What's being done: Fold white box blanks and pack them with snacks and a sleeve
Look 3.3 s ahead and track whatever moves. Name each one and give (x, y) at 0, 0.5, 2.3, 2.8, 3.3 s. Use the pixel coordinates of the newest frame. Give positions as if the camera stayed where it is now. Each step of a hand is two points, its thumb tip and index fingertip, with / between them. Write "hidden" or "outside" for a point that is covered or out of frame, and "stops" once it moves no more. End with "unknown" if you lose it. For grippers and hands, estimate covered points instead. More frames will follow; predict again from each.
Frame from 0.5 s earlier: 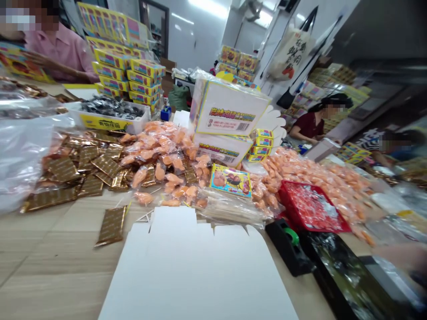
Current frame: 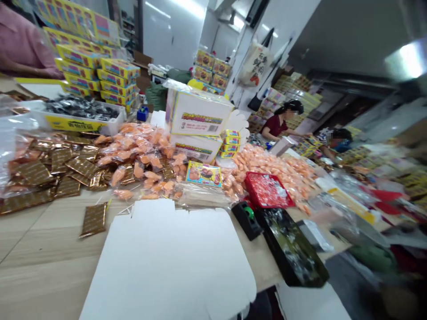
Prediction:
colorful yellow and blue snack box: (204, 174) (204, 174) hidden outside outside

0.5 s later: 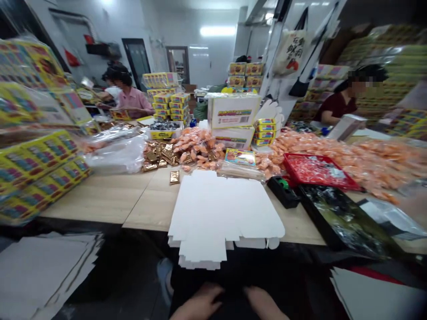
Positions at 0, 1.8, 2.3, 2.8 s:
colorful yellow and blue snack box: (240, 158) hidden (153, 191) (94, 195)
left hand: (222, 304)/(227, 290) (198, 207)/(200, 201) (140, 194)/(133, 196) (103, 191)/(88, 192)

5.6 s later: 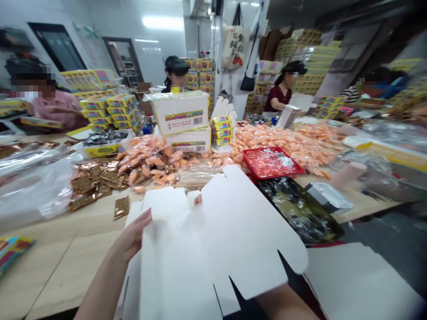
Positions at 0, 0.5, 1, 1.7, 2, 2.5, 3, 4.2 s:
white box blank with yellow sides: (207, 244) (195, 245) (201, 244) (197, 238) (192, 242) (179, 229) (183, 232) (186, 220)
left hand: (155, 219)/(155, 213) (158, 206)/(164, 206) (168, 213)/(169, 211) (152, 228)/(159, 210) (167, 273)/(171, 274) (182, 319)/(179, 267) (185, 292)/(184, 266) (174, 265)/(174, 261)

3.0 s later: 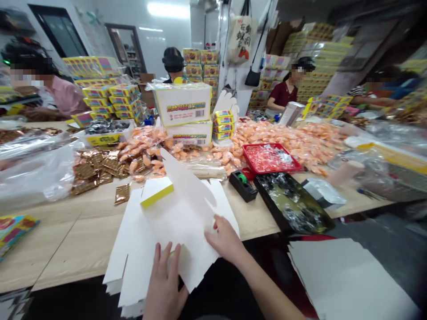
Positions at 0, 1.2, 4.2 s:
white box blank with yellow sides: (181, 218) (182, 208) (180, 226)
left hand: (181, 270)/(180, 246) (172, 246)/(172, 244) (178, 254)/(179, 251)
right hand: (208, 228)/(208, 220) (184, 234)/(181, 232) unknown

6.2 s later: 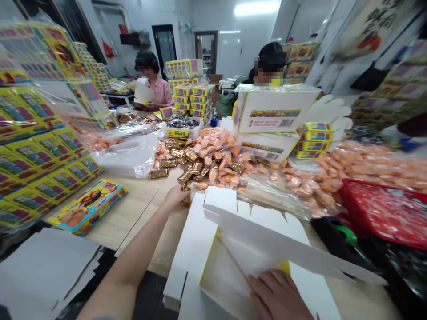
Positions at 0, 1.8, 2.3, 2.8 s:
white box blank with yellow sides: (250, 267) hidden (249, 281) (248, 274)
gold foil snack packet: (185, 194) hidden (258, 273) hidden
single wrapped wooden stick: (234, 260) hidden (251, 303) (251, 303)
small silver foil tray: hidden outside outside (232, 278)
right hand: (258, 290)/(249, 280) outside outside (258, 303)/(251, 301)

